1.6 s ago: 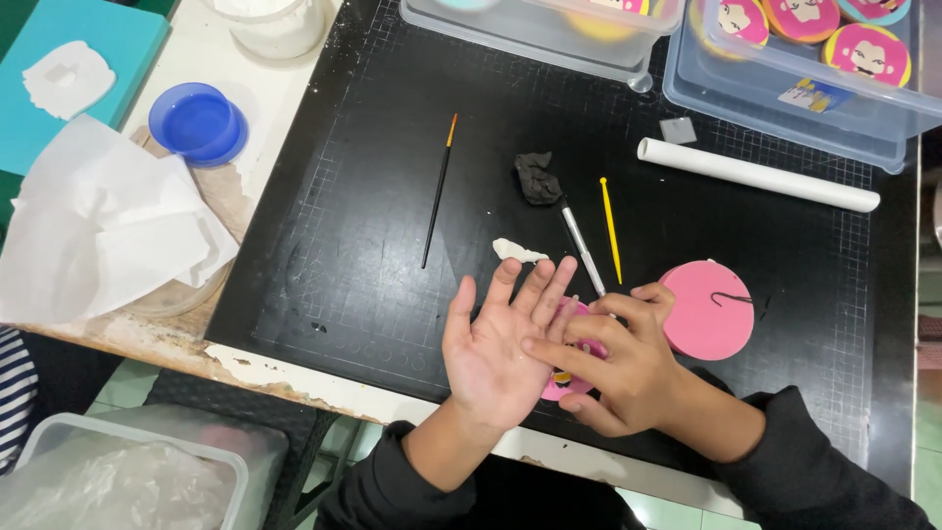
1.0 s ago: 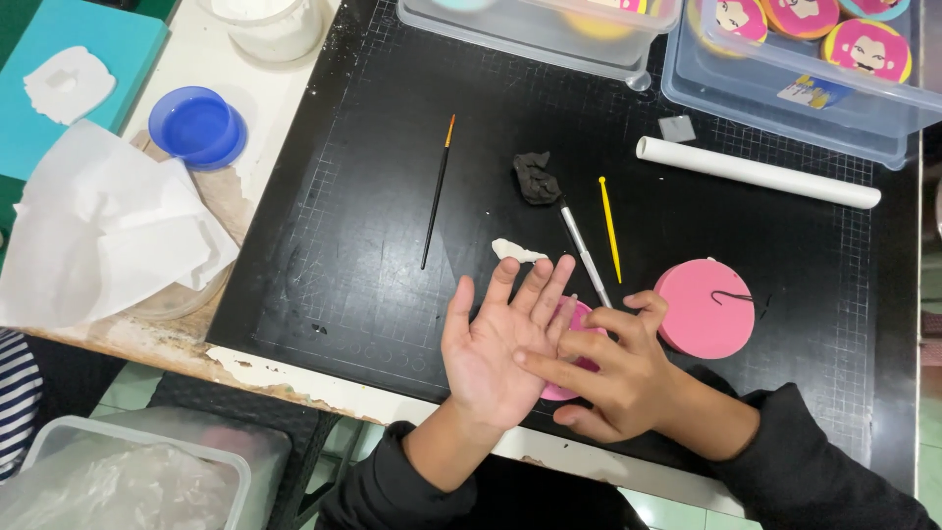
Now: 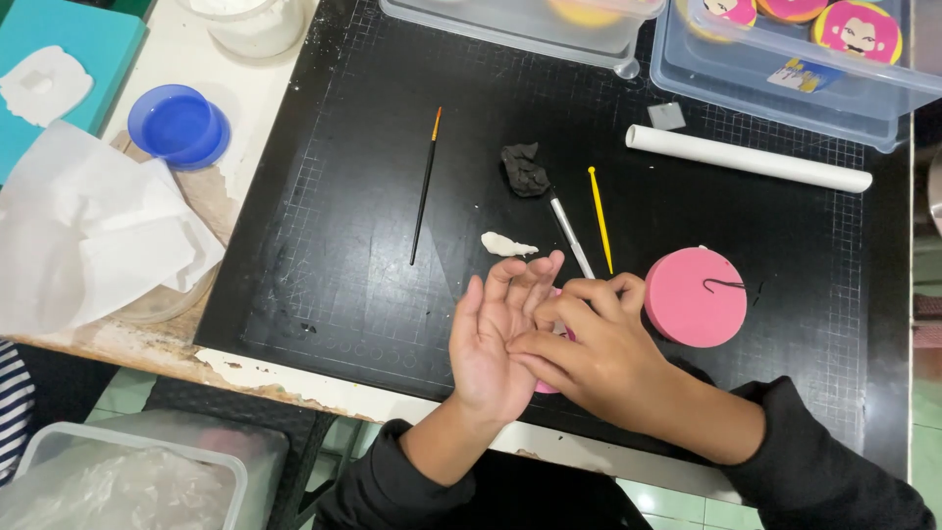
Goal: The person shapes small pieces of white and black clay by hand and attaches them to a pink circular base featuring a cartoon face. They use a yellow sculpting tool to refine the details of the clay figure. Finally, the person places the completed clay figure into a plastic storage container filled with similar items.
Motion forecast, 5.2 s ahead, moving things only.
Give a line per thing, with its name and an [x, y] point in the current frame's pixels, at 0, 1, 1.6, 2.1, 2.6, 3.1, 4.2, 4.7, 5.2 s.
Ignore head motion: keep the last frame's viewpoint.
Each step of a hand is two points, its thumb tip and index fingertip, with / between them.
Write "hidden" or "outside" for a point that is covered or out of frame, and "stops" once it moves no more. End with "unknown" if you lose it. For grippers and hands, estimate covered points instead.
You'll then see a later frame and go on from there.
left hand: [476, 280]/[522, 273] [325, 314]/[345, 298] [330, 314]/[352, 296] [486, 320]/[526, 324] [473, 316]/[506, 321] [462, 324]/[498, 325] [463, 317]/[497, 314] [473, 316]/[511, 317] [467, 317]/[503, 316]
right hand: [520, 345]/[520, 350] [548, 273]/[537, 263] [527, 282]/[534, 284] [533, 400]/[516, 392] [581, 429]/[549, 399] [569, 427]/[523, 398] [570, 448]/[528, 406] [578, 437]/[536, 393] [578, 437]/[532, 395]

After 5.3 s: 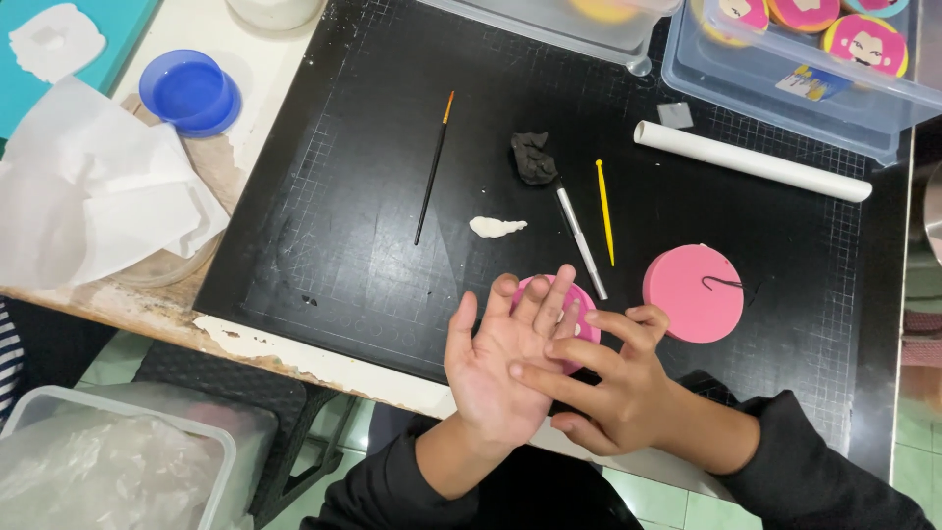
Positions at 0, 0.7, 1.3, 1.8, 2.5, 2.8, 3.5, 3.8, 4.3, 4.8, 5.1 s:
tiny bit of white clay: hidden [522, 371] [521, 362] [554, 328] hidden hidden hidden hidden hidden hidden hidden
left hand: [471, 295]/[507, 296] [481, 293]/[521, 296] [485, 294]/[526, 297] [381, 323]/[417, 316] [379, 341]/[413, 332] [379, 337]/[413, 331] [376, 343]/[409, 335] stops
right hand: [562, 419]/[520, 375] [538, 369]/[528, 361] [534, 366]/[534, 366] [558, 330]/[559, 321] [551, 335]/[545, 328] [549, 340]/[545, 331] [556, 341]/[544, 329] [555, 345]/[545, 333] [559, 347]/[545, 329] stops

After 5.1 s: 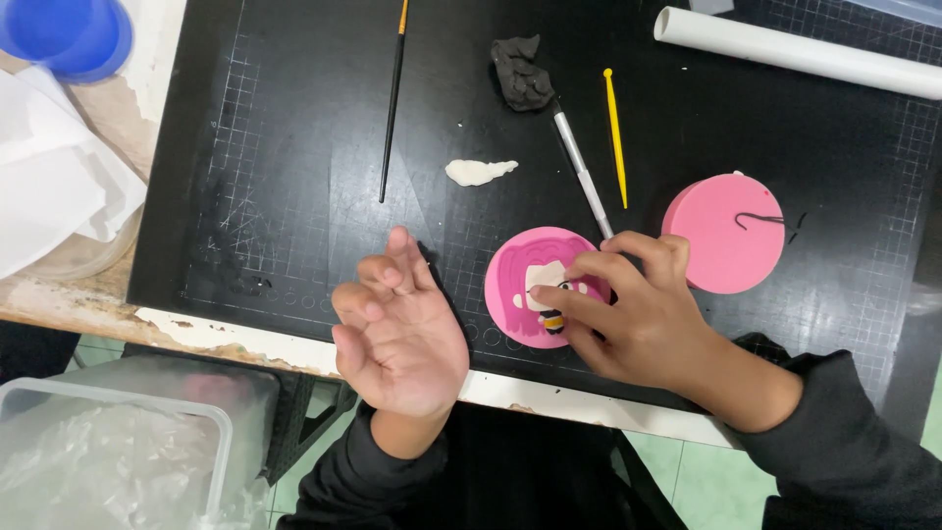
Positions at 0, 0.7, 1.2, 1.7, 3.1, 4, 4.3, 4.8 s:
elongated lump of white clay: [478, 172] [478, 172] [505, 168] [518, 190] [498, 195] stops
left hand: [336, 331]/[375, 321] [471, 276]/[493, 257] [501, 174]/[505, 158] [545, 186]/[543, 165] [527, 130]/[527, 117] [483, 265]/[539, 256] [475, 269]/[525, 256] [471, 268]/[525, 253]
right hand: [570, 315]/[538, 298] [579, 309]/[547, 296] [547, 169]/[541, 166] [558, 180]/[546, 172] [578, 181]/[568, 187] [586, 383]/[544, 360] [582, 420]/[539, 372] [583, 425]/[539, 375]

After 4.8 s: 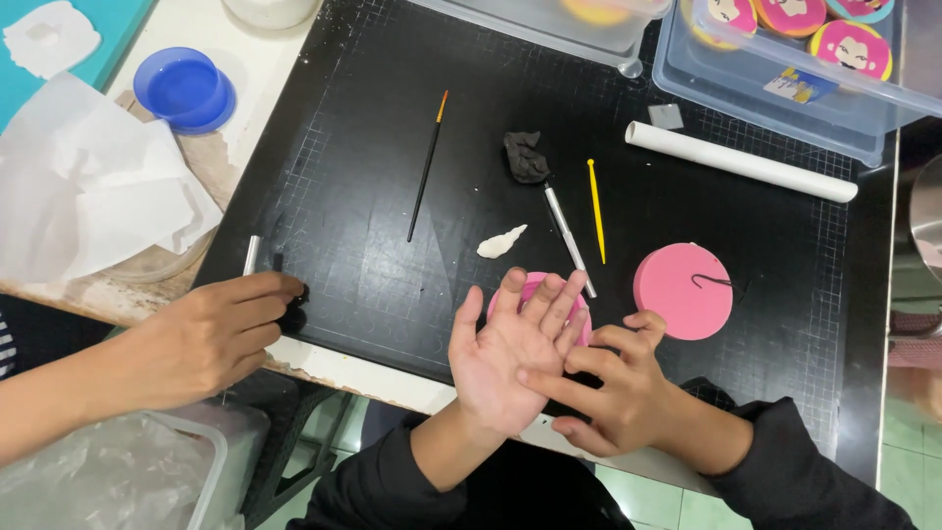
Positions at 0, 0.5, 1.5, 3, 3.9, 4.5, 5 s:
tiny bit of white clay: hidden [529, 358] hidden [558, 322] hidden hidden hidden
left hand: [478, 290]/[521, 278] [484, 287]/[528, 280] [492, 287]/[532, 284] [360, 356]/[401, 343] [377, 377]/[426, 364] stops
right hand: [561, 422]/[527, 382] [592, 395]/[554, 349] [568, 399]/[536, 362] [563, 330]/[566, 322] [581, 330]/[563, 320] stops

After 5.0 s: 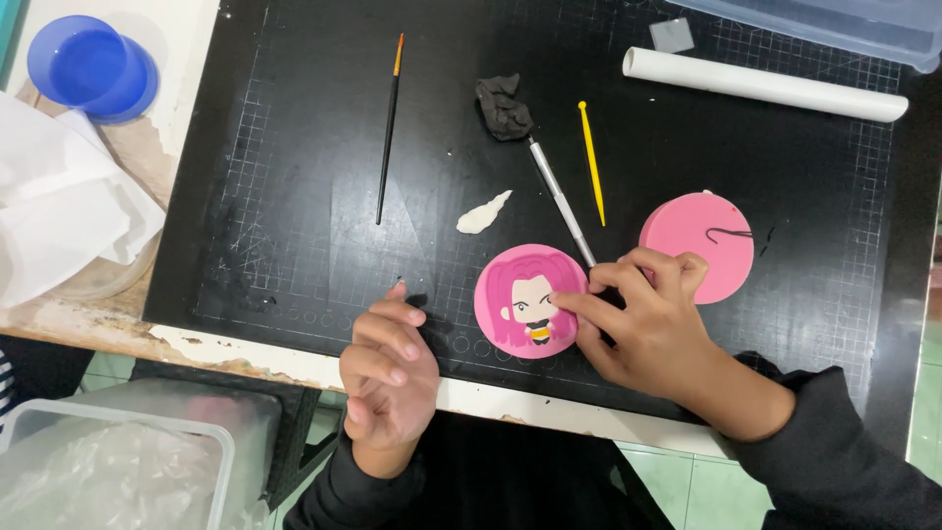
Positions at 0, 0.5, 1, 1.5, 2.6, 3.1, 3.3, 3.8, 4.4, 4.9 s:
left hand: [350, 402]/[404, 380] [384, 414]/[431, 395] [390, 425]/[439, 411] [431, 416]/[466, 395] [521, 324]/[553, 299] [494, 328]/[532, 291] [452, 345]/[493, 314] [473, 329]/[519, 310] [508, 328]/[516, 310] [512, 336]/[514, 325]
right hand: [579, 307]/[560, 301] [588, 303]/[564, 288] [590, 304]/[561, 288] [588, 312]/[562, 290] [629, 298]/[589, 281] [634, 298]/[589, 279] [625, 297]/[582, 280] [619, 298]/[578, 283] [610, 302]/[572, 289] [608, 301]/[570, 288]

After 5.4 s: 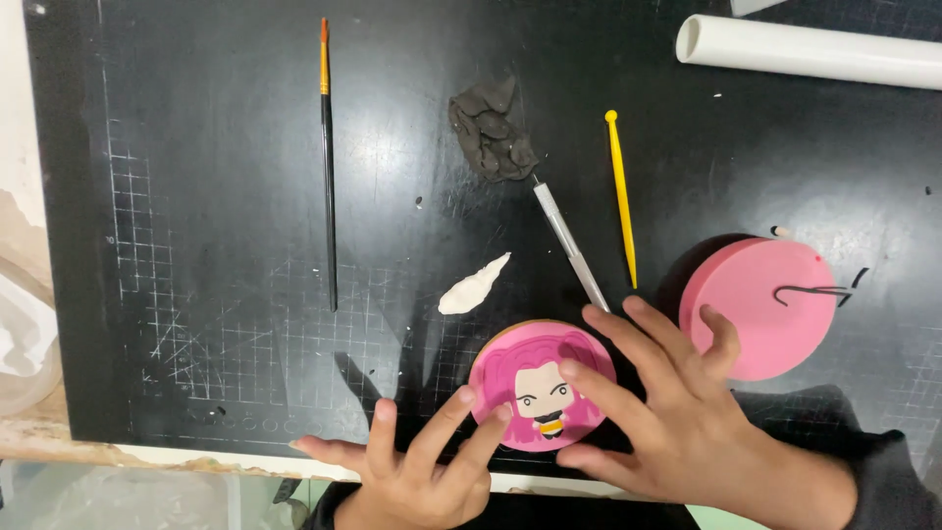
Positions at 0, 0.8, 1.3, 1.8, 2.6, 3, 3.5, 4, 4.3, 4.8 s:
pink round base with cartoon face: [542, 386] [657, 409] [672, 414] [646, 394] [647, 398] [653, 406] [655, 423] [654, 422] [651, 435] [649, 433]
left hand: [470, 449]/[507, 411] outside/[531, 400] [525, 388]/[725, 350] [535, 391]/[703, 362] [540, 388]/[707, 365] [543, 394]/[714, 374] [549, 408]/[724, 393] [553, 407]/[723, 391] [545, 421]/[737, 411] [544, 419]/[730, 410]
right hand: [554, 460]/[564, 365] [575, 456]/[746, 498] outside/[697, 497] outside/[653, 477] outside/[656, 470] outside/[651, 479] outside/[647, 515] outside/[640, 502] outside/[707, 507] outside/[698, 515]

